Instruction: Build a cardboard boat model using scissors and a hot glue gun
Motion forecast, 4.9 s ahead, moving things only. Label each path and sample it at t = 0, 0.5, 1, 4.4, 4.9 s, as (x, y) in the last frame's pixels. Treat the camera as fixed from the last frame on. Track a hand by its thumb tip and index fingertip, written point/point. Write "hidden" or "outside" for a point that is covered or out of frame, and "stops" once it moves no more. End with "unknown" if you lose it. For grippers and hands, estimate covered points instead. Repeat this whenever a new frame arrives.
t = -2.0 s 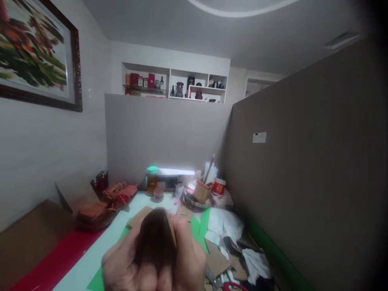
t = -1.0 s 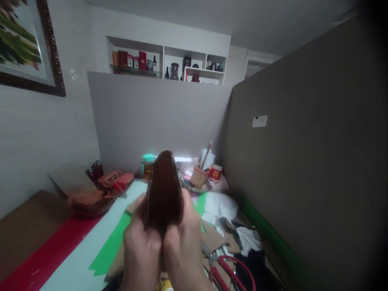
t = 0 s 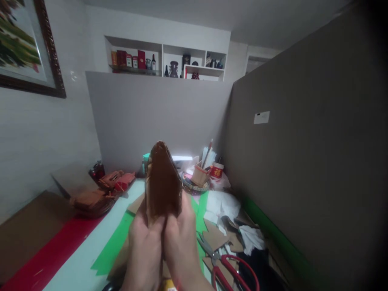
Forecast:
cardboard boat hull: (162, 188) (157, 213) (110, 253) (117, 253) (117, 253)
left hand: (171, 209)/(160, 197) (162, 219)/(157, 202) (116, 236)/(114, 221) unknown
right hand: (165, 206)/(160, 194) (163, 212)/(158, 198) (153, 233)/(158, 221) (272, 260)/(276, 251) (261, 227)/(262, 221)

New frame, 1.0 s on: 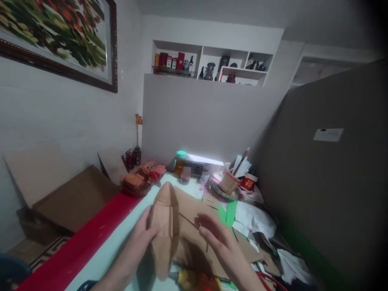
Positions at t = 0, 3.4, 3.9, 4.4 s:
right hand: (199, 224)/(196, 215) outside (311, 257)/(311, 251) (278, 235)/(278, 229)

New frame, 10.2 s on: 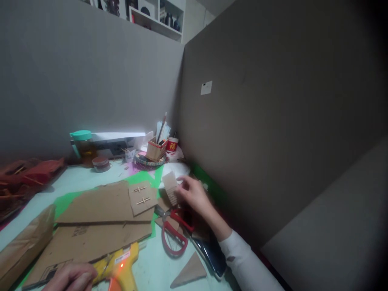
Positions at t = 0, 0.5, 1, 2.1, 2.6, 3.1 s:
small corrugated cardboard scrap: (171, 188) (185, 200) stops
narrow cardboard offcut: hidden hidden hidden (192, 182) (191, 182) (193, 174)
right hand: (173, 187)/(174, 182) (189, 187)/(191, 181) (177, 205)/(176, 198) (193, 198)/(193, 191) (192, 196)/(193, 192) (192, 191)/(193, 187)

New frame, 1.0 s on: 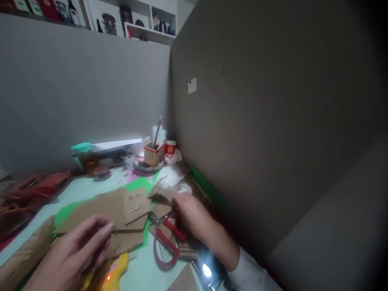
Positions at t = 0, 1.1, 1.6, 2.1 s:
narrow cardboard offcut: hidden (189, 185) (188, 185) (189, 177)
left hand: (120, 215)/(119, 224) (180, 197)/(182, 190) (183, 198)/(185, 192) (185, 190)/(186, 184)
right hand: (171, 211)/(171, 205) (190, 203)/(191, 195) (190, 201)/(192, 196) (188, 196)/(191, 191)

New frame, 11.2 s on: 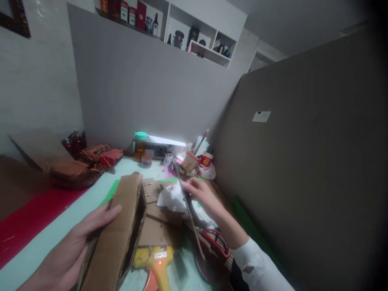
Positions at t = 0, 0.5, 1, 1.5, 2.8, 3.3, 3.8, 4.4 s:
cardboard boat hull: (116, 236) (120, 241) (124, 245) (129, 251) hidden hidden hidden (124, 235)
long corrugated cardboard strip: (190, 214) (177, 220) (125, 245) (120, 250) hidden hidden hidden (108, 241)
white tissue sheet: (173, 197) (173, 197) (173, 197) (173, 197) (208, 183) (226, 194) stops
right hand: (182, 181)/(182, 184) (174, 192)/(179, 172) (131, 219)/(132, 201) (149, 214)/(145, 197) (207, 188)/(208, 181) (191, 200)/(193, 192) (205, 196)/(206, 190) (171, 219)/(175, 211)

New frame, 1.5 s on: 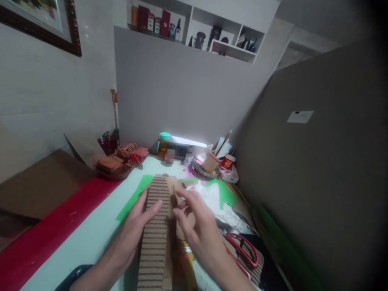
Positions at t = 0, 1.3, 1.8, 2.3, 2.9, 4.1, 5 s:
cardboard boat hull: (162, 238) hidden hidden hidden (158, 224) (162, 229) (168, 274)
long corrugated cardboard strip: (155, 236) hidden hidden hidden (146, 227) (146, 234) (159, 263)
long plain cardboard strip: hidden (191, 212) (191, 212) (191, 212) (189, 205) (233, 193) (248, 206)
white tissue sheet: (206, 195) (236, 186) (257, 199) stops
right hand: (179, 208)/(175, 192) (231, 191)/(232, 185) (214, 202)/(215, 194) (228, 199)/(229, 193) (195, 217)/(198, 210) (231, 185)/(232, 188) (188, 207)/(185, 201)

